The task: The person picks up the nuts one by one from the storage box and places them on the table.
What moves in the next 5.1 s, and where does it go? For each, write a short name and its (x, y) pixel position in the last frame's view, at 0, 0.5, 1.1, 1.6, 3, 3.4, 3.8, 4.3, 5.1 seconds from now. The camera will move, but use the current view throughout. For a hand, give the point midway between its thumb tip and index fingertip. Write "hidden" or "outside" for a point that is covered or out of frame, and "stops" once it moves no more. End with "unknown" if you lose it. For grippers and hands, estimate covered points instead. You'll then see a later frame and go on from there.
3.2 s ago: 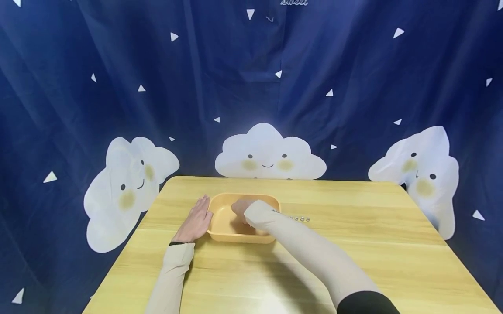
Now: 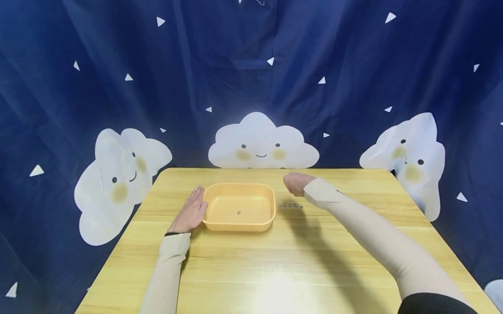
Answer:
right hand: (296, 191) (307, 201) (312, 204) (312, 204) (310, 194) (286, 185) (254, 198) (237, 209) (231, 213)

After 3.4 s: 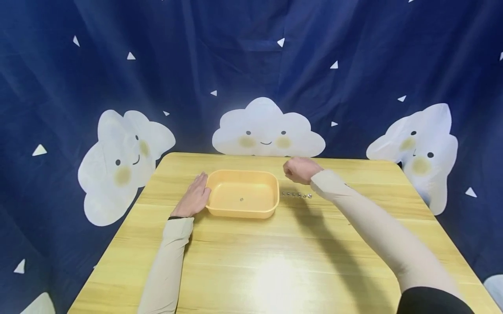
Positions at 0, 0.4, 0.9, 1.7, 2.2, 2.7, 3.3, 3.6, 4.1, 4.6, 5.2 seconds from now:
right hand: (291, 175) (258, 187) (241, 198) (235, 201) (248, 195) (266, 187) (277, 182) (279, 182) (291, 182) (310, 183) (320, 191)

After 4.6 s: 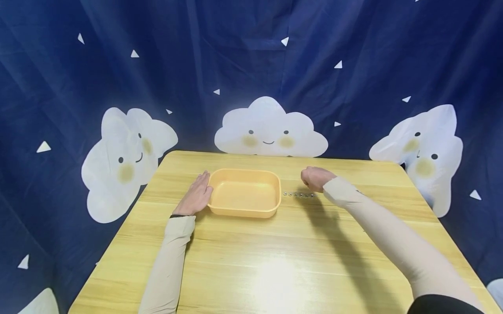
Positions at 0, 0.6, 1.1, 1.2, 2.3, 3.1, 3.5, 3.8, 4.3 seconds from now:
right hand: (313, 183) (323, 192) (323, 195) (323, 195) (315, 190) (244, 213) (240, 214) (233, 214) (227, 210)

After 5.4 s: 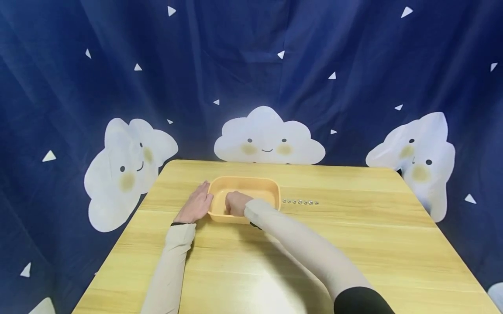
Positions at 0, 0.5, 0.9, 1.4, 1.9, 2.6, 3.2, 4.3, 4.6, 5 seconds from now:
small silver hex nut: hidden hidden hidden hidden hidden hidden hidden hidden (257, 200) (270, 195)
right hand: (226, 216) (227, 213) (229, 210) (228, 209) (228, 209) (229, 209) (230, 211) (247, 205) (262, 196) (275, 195)

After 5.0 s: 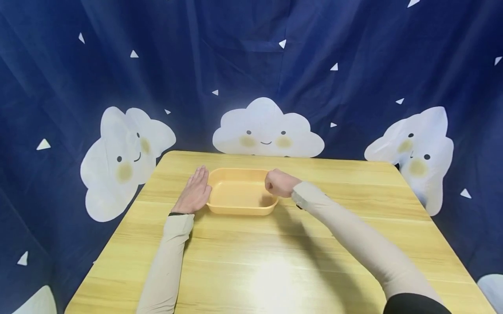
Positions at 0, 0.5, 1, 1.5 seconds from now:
small silver hex nut: (269, 188) (290, 181) (313, 185) hidden
right hand: (273, 188) (294, 183) (317, 188) unknown

